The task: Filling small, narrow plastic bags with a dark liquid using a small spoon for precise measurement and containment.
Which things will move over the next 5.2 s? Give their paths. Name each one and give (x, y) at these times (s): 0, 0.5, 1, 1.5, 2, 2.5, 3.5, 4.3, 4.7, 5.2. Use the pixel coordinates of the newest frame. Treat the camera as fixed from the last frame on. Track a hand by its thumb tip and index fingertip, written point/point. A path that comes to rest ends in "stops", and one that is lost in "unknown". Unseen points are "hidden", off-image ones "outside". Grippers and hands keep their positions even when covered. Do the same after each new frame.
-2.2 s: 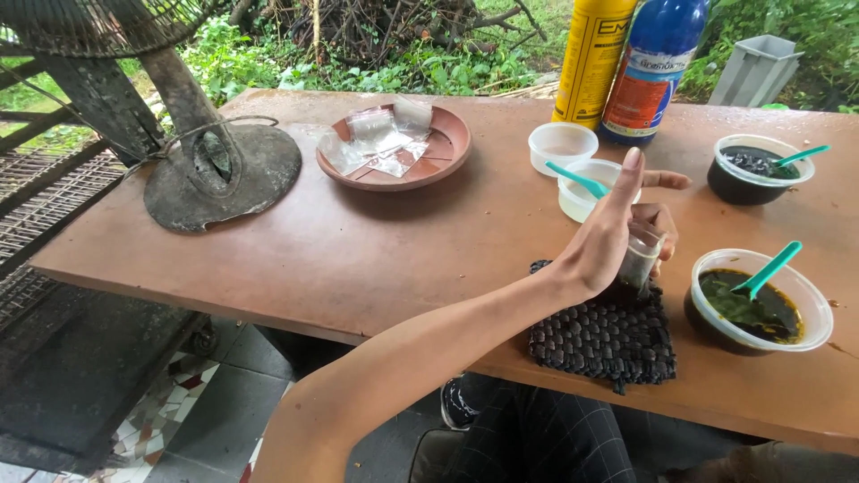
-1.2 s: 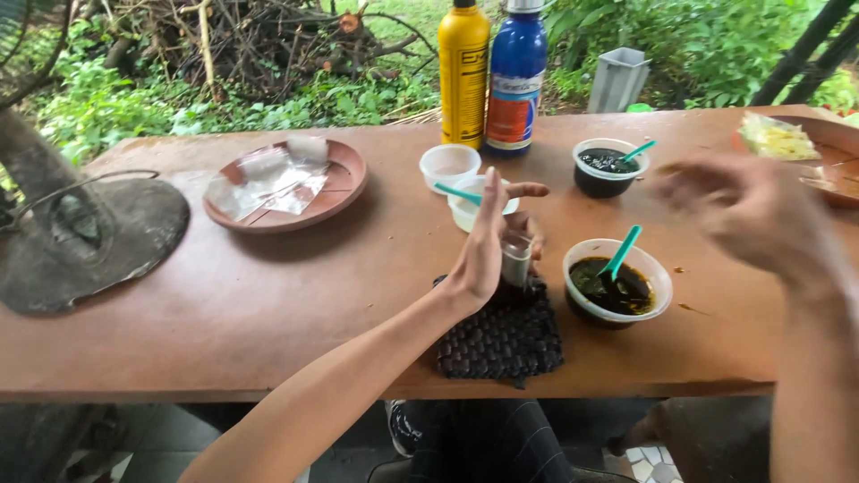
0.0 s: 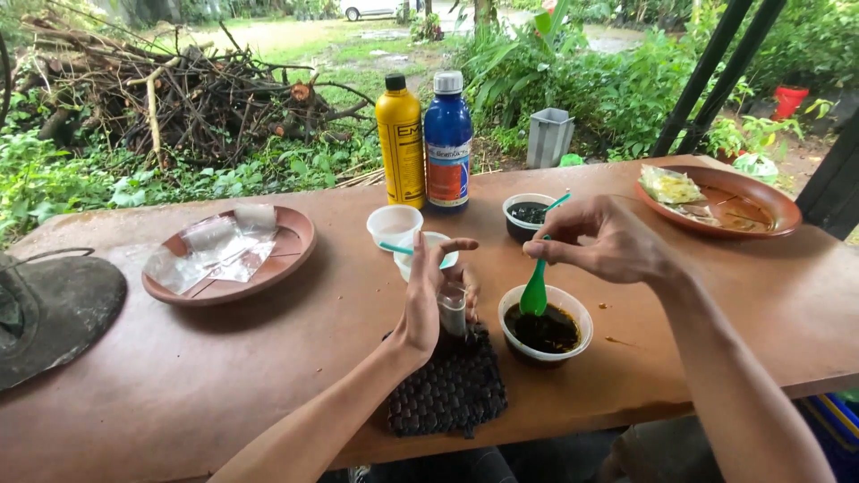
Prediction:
right hand: (531, 252)/(527, 253) (549, 223)/(550, 239) (540, 227)/(541, 247) (530, 242)/(533, 259) (527, 246)/(530, 264) (538, 233)/(537, 249) (534, 237)/(535, 251) (530, 244)/(532, 256) (529, 245)/(532, 261) (541, 226)/(541, 240)

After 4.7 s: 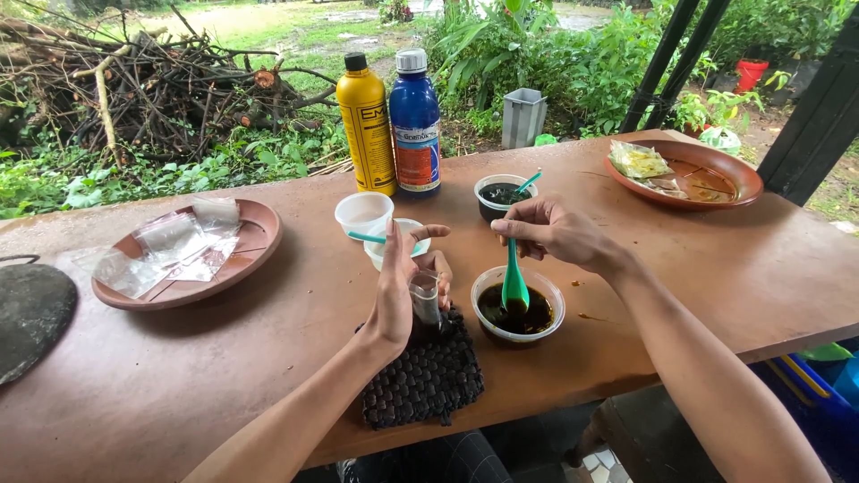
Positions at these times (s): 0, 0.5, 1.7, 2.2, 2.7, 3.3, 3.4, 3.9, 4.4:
green plastic spoon: (514, 275) (519, 254) (485, 224) (511, 266) (513, 279) (511, 257) (510, 252) (482, 239) (433, 263)
right hand: (497, 227)/(501, 243) (508, 207)/(509, 221) (492, 156)/(491, 179) (492, 215)/(496, 231) (486, 231)/(493, 247) (489, 211)/(490, 229) (491, 207)/(493, 225) (482, 192)/(485, 210) (433, 210)/(434, 222)

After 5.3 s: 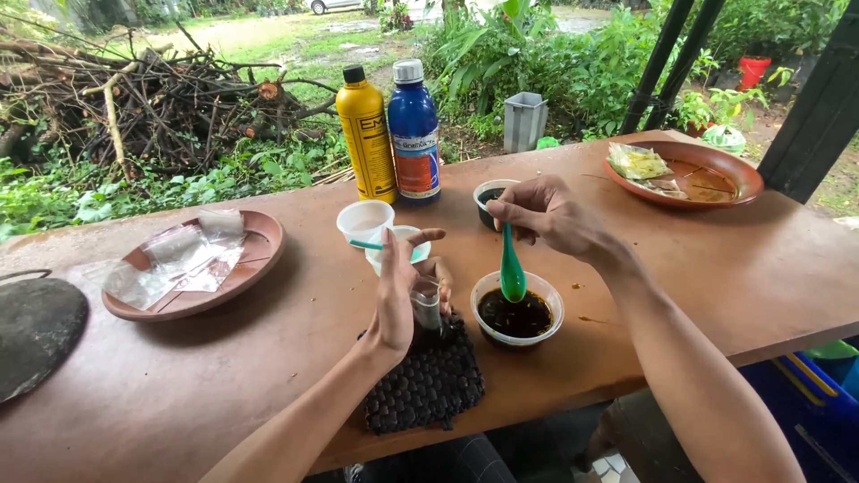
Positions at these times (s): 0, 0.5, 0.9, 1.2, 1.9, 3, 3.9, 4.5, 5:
green plastic spoon: (510, 264) (509, 275) (508, 281) (513, 280) (472, 238) (512, 254) (508, 275) (513, 262) (499, 247)
right hand: (490, 209)/(496, 228) (483, 229)/(489, 246) (478, 237)/(486, 254) (481, 230)/(489, 251) (471, 188)/(480, 211) (497, 194)/(501, 219) (480, 231)/(488, 251) (484, 217)/(490, 239) (487, 203)/(490, 219)

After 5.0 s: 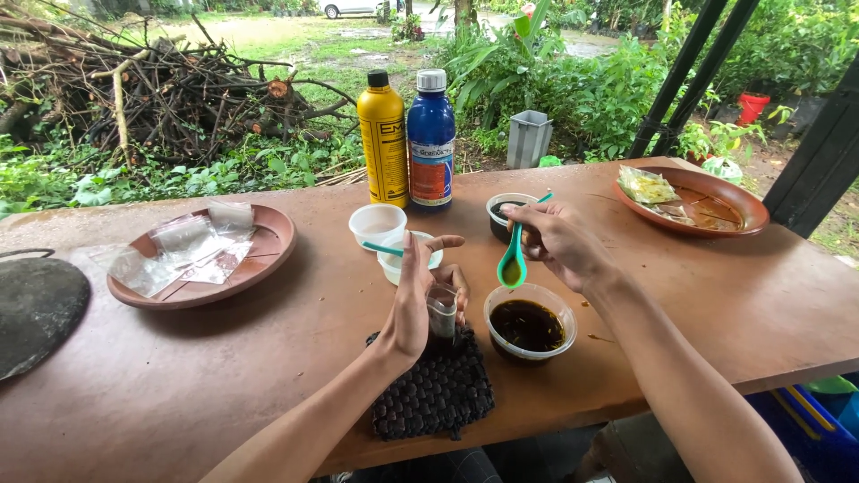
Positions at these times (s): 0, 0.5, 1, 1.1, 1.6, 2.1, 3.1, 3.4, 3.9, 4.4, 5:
green plastic spoon: (513, 259) (466, 258) (472, 252) (496, 243) (510, 284) (505, 294) stops
right hand: (504, 214)/(506, 231) (478, 201)/(482, 227) (498, 198)/(489, 219) (531, 180)/(517, 205) (496, 219)/(498, 243) (483, 240)/(492, 266) (485, 240)/(494, 265) (485, 240)/(494, 265) (489, 235)/(495, 260) stops

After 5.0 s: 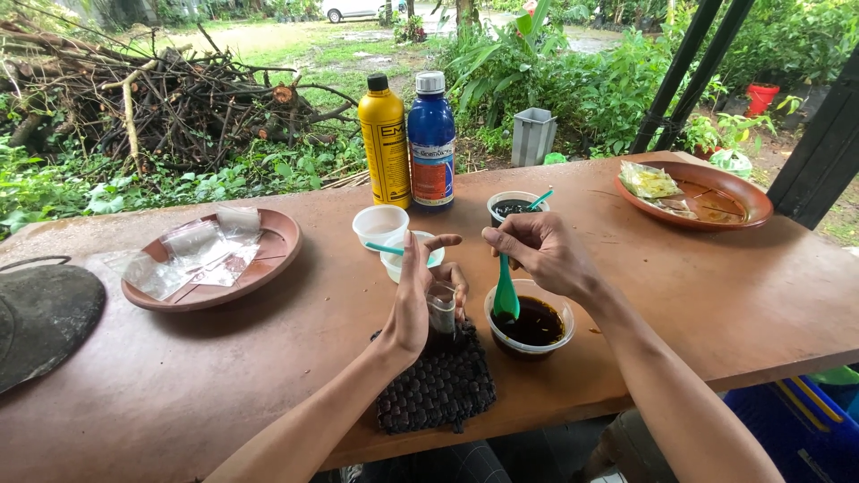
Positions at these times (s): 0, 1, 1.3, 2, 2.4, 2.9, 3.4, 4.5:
green plastic spoon: (505, 287) (517, 280) stops
right hand: (484, 232)/(491, 256) (502, 215)/(504, 241) (501, 218)/(505, 246) (501, 223)/(506, 252) (500, 223)/(505, 251) (499, 224)/(504, 251) (503, 217)/(508, 246) (505, 216)/(508, 247)

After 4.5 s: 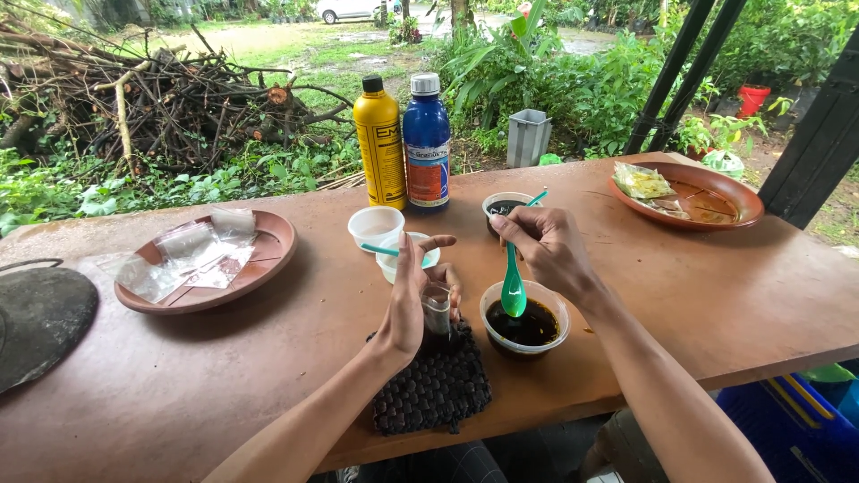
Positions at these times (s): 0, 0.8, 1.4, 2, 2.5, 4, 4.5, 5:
right hand: (499, 218)/(503, 248) (498, 217)/(502, 249) (498, 221)/(502, 250) (498, 222)/(505, 254) (483, 250)/(489, 258) unknown

